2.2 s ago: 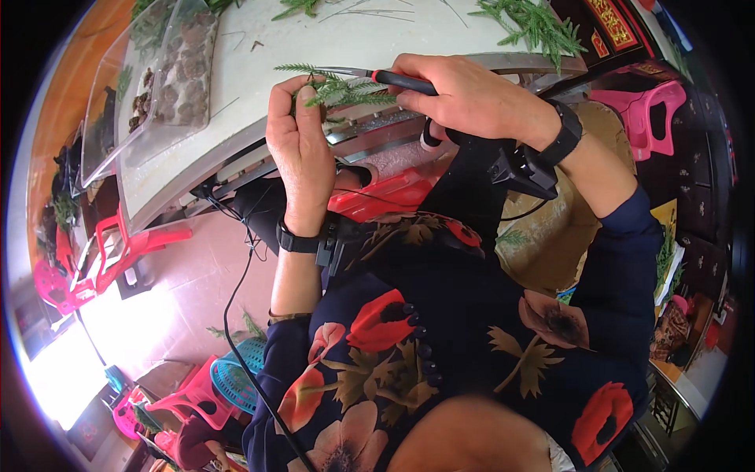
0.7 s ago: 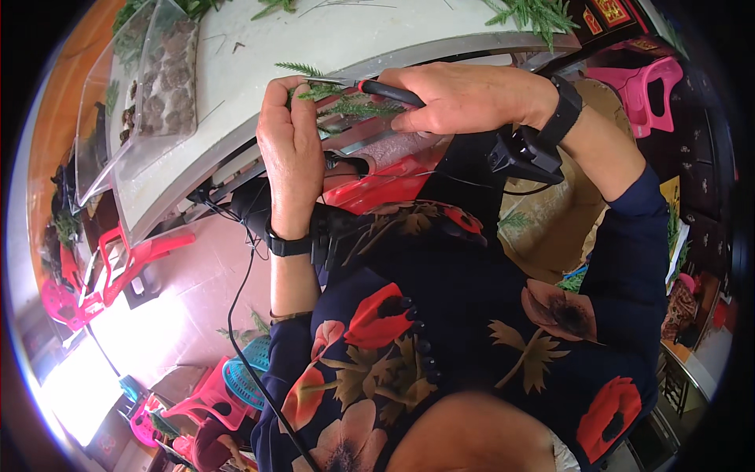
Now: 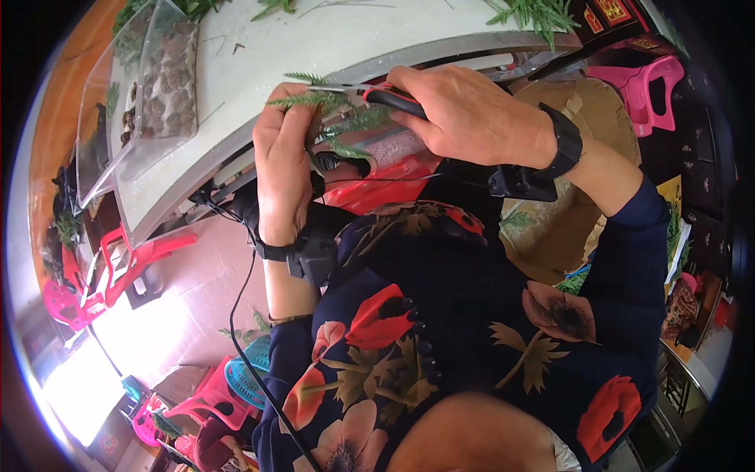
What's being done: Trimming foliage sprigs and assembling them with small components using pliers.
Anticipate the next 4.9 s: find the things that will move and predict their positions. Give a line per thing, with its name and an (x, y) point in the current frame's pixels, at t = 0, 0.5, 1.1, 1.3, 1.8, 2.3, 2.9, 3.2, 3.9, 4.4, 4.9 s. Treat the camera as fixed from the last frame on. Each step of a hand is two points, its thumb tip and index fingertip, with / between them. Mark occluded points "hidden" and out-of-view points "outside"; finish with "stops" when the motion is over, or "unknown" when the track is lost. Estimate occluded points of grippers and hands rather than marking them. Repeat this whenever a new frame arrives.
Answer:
red and black pliers: (375, 94) (423, 65) hidden hidden outside outside outside stops
assembled green foliage sprig: (333, 116) (355, 100) hidden hidden hidden hidden hidden hidden hidden hidden hidden
left hand: (307, 94)/(321, 93) (311, 71)/(330, 77) (231, 69)/(217, 75) (262, 31)/(245, 40) (241, 69)/(228, 74) (235, 83)/(223, 85) (208, 75)/(205, 86) (211, 72)/(208, 82) (211, 59)/(206, 68) (213, 54)/(208, 60) (214, 75)/(209, 83)
right hand: (401, 123)/(403, 103) (460, 96)/(445, 69) unknown

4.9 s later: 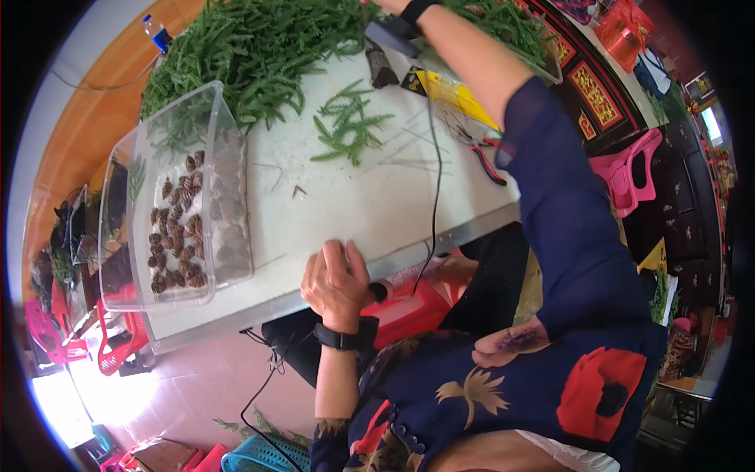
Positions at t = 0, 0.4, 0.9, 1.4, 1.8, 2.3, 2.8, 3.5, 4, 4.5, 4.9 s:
single thin wire: hidden hidden (461, 207) (526, 185) (516, 192) (501, 217) (482, 200) (494, 209) (489, 204) (485, 199) (481, 195)
left hand: (347, 244)/(342, 253) (384, 270)/(377, 280) (410, 292)/(400, 299) (436, 259)/(416, 248) (446, 163)/(424, 138) (153, 150)/(132, 136) (231, 197)/(228, 190) (204, 182)/(204, 173) (250, 152)/(243, 114) (252, 158)/(254, 119) (248, 174)/(250, 141)
right hand: outside (442, 180)/(446, 184) (476, 190)/(467, 184) (546, 177)/(530, 163) (535, 209)/(516, 200) (520, 226)/(502, 225) (500, 205)/(486, 206) (510, 216)/(495, 214) unknown

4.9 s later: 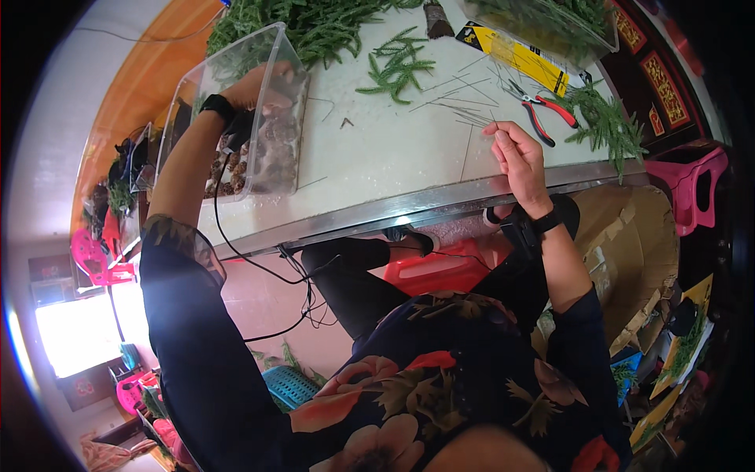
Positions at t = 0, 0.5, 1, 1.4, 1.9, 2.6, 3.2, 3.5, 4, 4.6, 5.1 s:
single thin wire: (481, 126) (490, 134) (517, 145) (523, 150) (508, 159) (451, 256) (463, 254) (467, 255) (458, 253) (444, 255) (452, 261)
handful of small pine cones: (283, 78) (205, 63) (367, 130) (380, 131) (371, 134) stops
small brown pine cone: hidden hidden hidden hidden (371, 166) (422, 239) (441, 243) (446, 249) (456, 255) (439, 250) (452, 263)
left hand: (285, 103)/(289, 79) (226, 70)/(218, 58) (400, 157)/(395, 136) (400, 154)/(400, 133) (370, 170)/(369, 159) (406, 246)/(413, 230) (429, 251)/(433, 223) (434, 252)/(445, 231) (441, 253)/(450, 242) (421, 249)/(432, 240) (435, 258)/(448, 251)
right hand: (500, 133)/(486, 134) (505, 143)/(492, 143) (524, 161)/(511, 159) (531, 166)/(517, 157) (521, 176)/(510, 157) (466, 266)/(464, 260) (474, 263)/(478, 261) (477, 263)/(481, 261) (475, 263)/(479, 266) (468, 272)/(474, 273) (480, 259)/(483, 258)

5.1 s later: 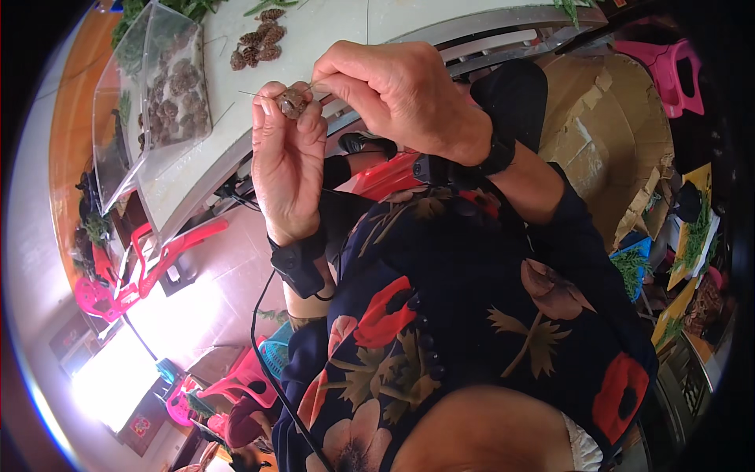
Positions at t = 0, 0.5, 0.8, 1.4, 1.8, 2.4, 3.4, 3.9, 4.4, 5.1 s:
single thin wire: (283, 98) (296, 102) (299, 105) (321, 109) (322, 101) (317, 93) (333, 112) (330, 89) (328, 68) (334, 46)
small brown pine cone: (291, 104) (313, 111) (317, 113) (326, 137) (327, 131) (323, 128) (328, 132) (344, 109) (331, 93) (361, 88)
left hand: (259, 105)/(276, 89) (285, 112)/(303, 100) (290, 114)/(305, 104) (305, 122)/(323, 124) (312, 117)/(323, 115) (312, 116)/(314, 105) (323, 118)/(340, 132) (340, 108)/(349, 115) (323, 87)/(346, 94) (345, 78)/(369, 97)
right hand: (328, 81)/(333, 77) (335, 94)/(338, 93) (338, 90)/(341, 82) (332, 99)/(328, 93) (324, 90)/(316, 89) (322, 108)/(316, 106) (348, 112)/(328, 110) (352, 95)/(347, 89) (353, 53)/(346, 54) (362, 74)/(351, 69)

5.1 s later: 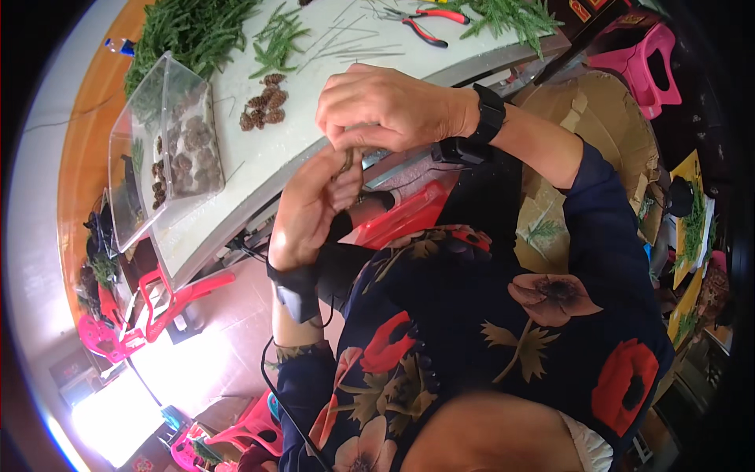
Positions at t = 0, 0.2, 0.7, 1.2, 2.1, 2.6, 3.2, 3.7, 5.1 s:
single thin wire: (326, 128) (327, 122) (332, 124) (320, 92) (421, 4) outside (407, 4) (379, 35) hidden
small brown pine cone: (347, 159) (330, 154) (350, 146) (344, 120) (424, 25) (423, 15) (415, 29) (388, 63) (367, 135)
forked green foliage sprig: hidden hidden hidden hidden hidden hidden outside (212, 30) (350, 148)
small bunch of green sprigs: (278, 42) (278, 42) (278, 42) (278, 42) (278, 42) (278, 42) (278, 32) (291, 65) (291, 65)
left hand: (336, 152)/(353, 165) (323, 143)/(340, 156) (343, 144)/(358, 154) (336, 108)/(350, 117) (297, 40)/(290, 42) outside outside (202, 38)/(199, 27) (324, 130)/(324, 124)
right hand: (346, 149)/(339, 146) (340, 126)/(332, 125) (347, 136)/(340, 127) (338, 98)/(334, 106) (432, 5)/(421, 13) outside/(421, 5) (423, 6)/(416, 17) (395, 35)/(389, 46) (362, 110)/(358, 123)

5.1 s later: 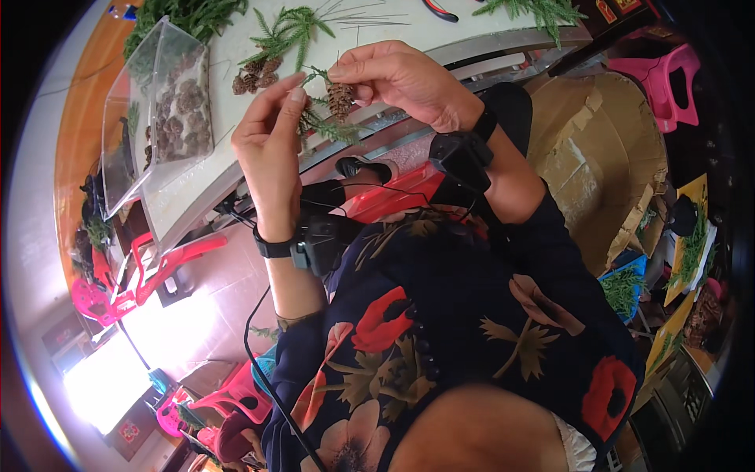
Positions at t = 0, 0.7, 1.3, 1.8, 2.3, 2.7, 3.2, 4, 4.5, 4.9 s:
single thin wire: hidden (335, 77) (344, 69) (350, 63) (356, 67) (385, 52) hidden hidden hidden hidden
small brown pine cone: (340, 99) (342, 107) (349, 108) (363, 93) (369, 98) (392, 81) (517, 59) (568, 48) outside hidden
forked green foliage sprig: (321, 112) (321, 109) (324, 105) (314, 108) (307, 107) (320, 91) (399, 26) outside outside outside
left hand: (294, 93)/(296, 86) (280, 101)/(291, 92) (283, 101)/(295, 91) (280, 106)/(284, 95) (275, 112)/(278, 100) (289, 89)/(291, 75) outside outside outside outside
right hand: (336, 72)/(332, 86) (343, 85)/(341, 86) (347, 92)/(349, 92) (362, 75)/(362, 77) (366, 79)/(368, 82) (389, 58)/(391, 62) (521, 40)/(518, 43) (574, 37)/(569, 43) outside outside

